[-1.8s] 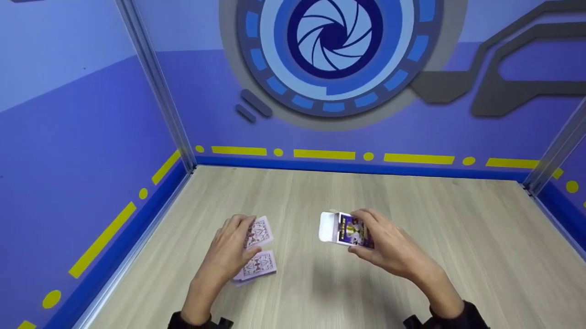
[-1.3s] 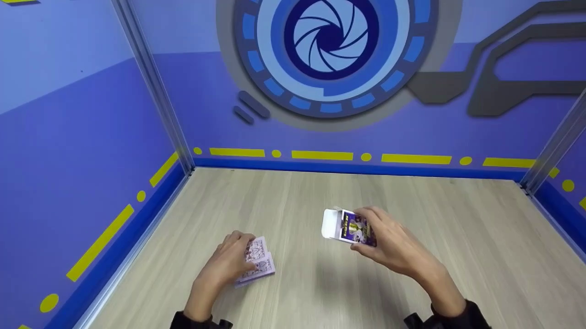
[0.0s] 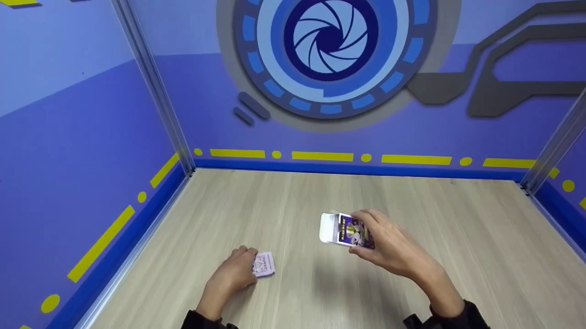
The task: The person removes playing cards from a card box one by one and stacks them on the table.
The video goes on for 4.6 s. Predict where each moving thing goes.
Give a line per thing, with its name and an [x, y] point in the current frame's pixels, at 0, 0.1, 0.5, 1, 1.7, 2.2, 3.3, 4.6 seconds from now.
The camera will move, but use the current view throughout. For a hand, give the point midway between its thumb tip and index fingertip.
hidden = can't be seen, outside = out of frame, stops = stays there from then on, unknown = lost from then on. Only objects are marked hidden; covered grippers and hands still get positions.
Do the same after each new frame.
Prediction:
purple card box: [353, 231] [352, 231] [351, 232] [351, 232] [346, 237] [335, 249] [324, 260] [329, 255]
left hand: [259, 271] [262, 269] [267, 269] [262, 271] [276, 244] [307, 254] [310, 260] [306, 263]
right hand: [353, 235] [353, 236] [352, 237] [352, 237] [346, 242] [334, 253] [325, 264] [328, 260]

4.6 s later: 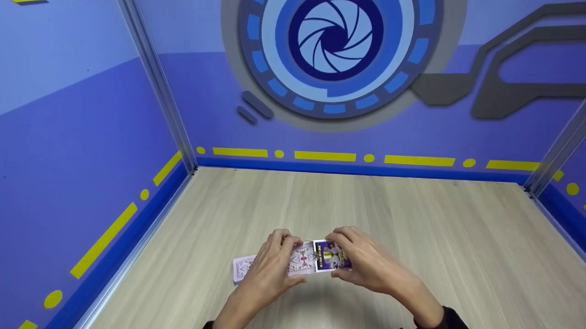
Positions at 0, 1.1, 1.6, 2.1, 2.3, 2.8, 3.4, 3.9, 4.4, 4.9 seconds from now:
purple card box: [331, 255] [353, 232] [354, 232] [354, 233] [354, 233] [352, 233] [352, 234] [352, 234] [351, 235] [345, 240]
pink-backed playing card: [298, 259] [253, 245] [255, 258] [256, 266] [256, 266] [254, 265] [256, 265] [256, 265] [249, 265] [249, 265]
left hand: [308, 263] [256, 248] [257, 263] [257, 273] [257, 273] [255, 272] [254, 273] [256, 271] [263, 250] [302, 245]
right hand: [331, 260] [354, 237] [354, 238] [354, 238] [354, 238] [353, 238] [352, 239] [352, 240] [351, 241] [344, 245]

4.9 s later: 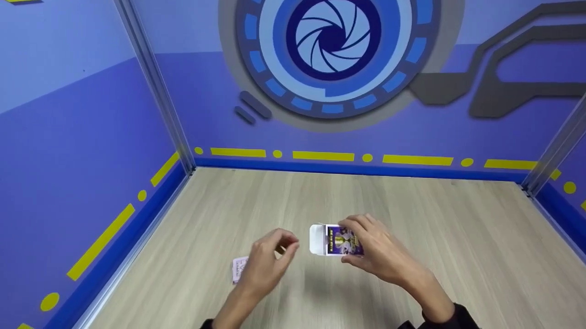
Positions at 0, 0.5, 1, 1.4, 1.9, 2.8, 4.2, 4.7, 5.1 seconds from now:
purple card box: [343, 240] [329, 251] [326, 255] [323, 257] [327, 255] [328, 255] [350, 230] stops
pink-backed playing card: hidden hidden hidden hidden [303, 254] [291, 258] [251, 244] [253, 255] [254, 262]
left hand: [301, 246] [312, 251] [310, 252] [309, 254] [307, 252] [303, 263] [256, 246] [258, 259] [259, 267]
right hand: [343, 246] [330, 256] [326, 260] [325, 262] [326, 261] [326, 260] [351, 235] stops

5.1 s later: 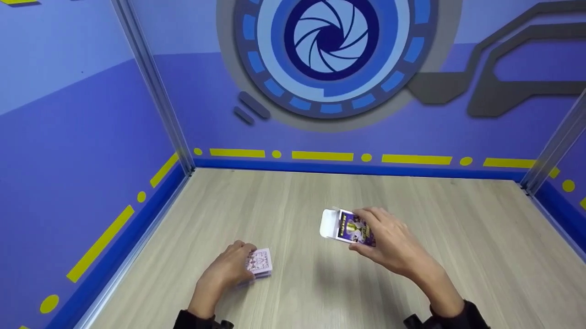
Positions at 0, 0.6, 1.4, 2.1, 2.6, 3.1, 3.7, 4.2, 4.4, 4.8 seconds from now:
purple card box: [353, 228] [353, 228] [351, 230] [350, 232] [345, 236] [333, 246] [327, 253] [323, 258] [324, 257] [329, 252]
left hand: [259, 267] [257, 271] [267, 269] [267, 259] [290, 242] [310, 251] [312, 252] [309, 255] [308, 255] [304, 246]
right hand: [354, 233] [353, 233] [352, 236] [351, 237] [346, 240] [334, 250] [327, 259] [325, 263] [325, 262] [329, 257]

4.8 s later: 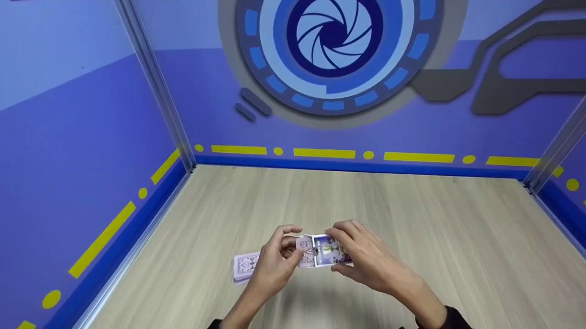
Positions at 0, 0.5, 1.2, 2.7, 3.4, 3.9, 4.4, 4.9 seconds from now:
purple card box: [331, 249] [332, 249] [333, 249] [355, 225] [355, 226] stops
pink-backed playing card: [305, 250] [298, 250] [294, 250] [255, 260] [259, 262] stops
left hand: [306, 244] [307, 250] [305, 253] [256, 264] [256, 269] [257, 267] [266, 267] [264, 266]
right hand: [331, 254] [331, 253] [332, 254] [356, 231] [355, 233] stops

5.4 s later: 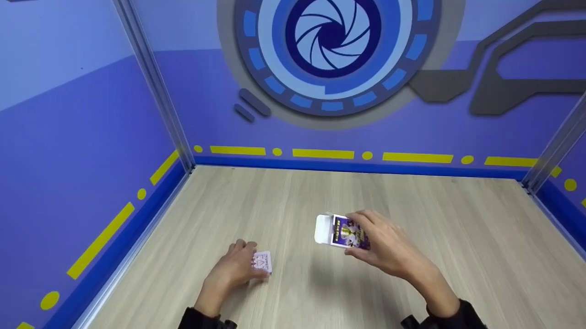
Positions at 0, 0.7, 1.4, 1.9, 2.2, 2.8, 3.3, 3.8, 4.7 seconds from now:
purple card box: [348, 232] [337, 244] [326, 254] [322, 259] [323, 258] [329, 250] [331, 249] [330, 251] [346, 233]
pink-backed playing card: hidden hidden hidden hidden hidden [301, 251] [296, 251] [296, 254] [256, 240]
left hand: [266, 261] [307, 248] [311, 253] [307, 255] [307, 255] [299, 240] [302, 251] [305, 258] [260, 244]
right hand: [349, 237] [336, 249] [327, 259] [323, 263] [324, 263] [328, 255] [330, 254] [329, 255] [347, 238]

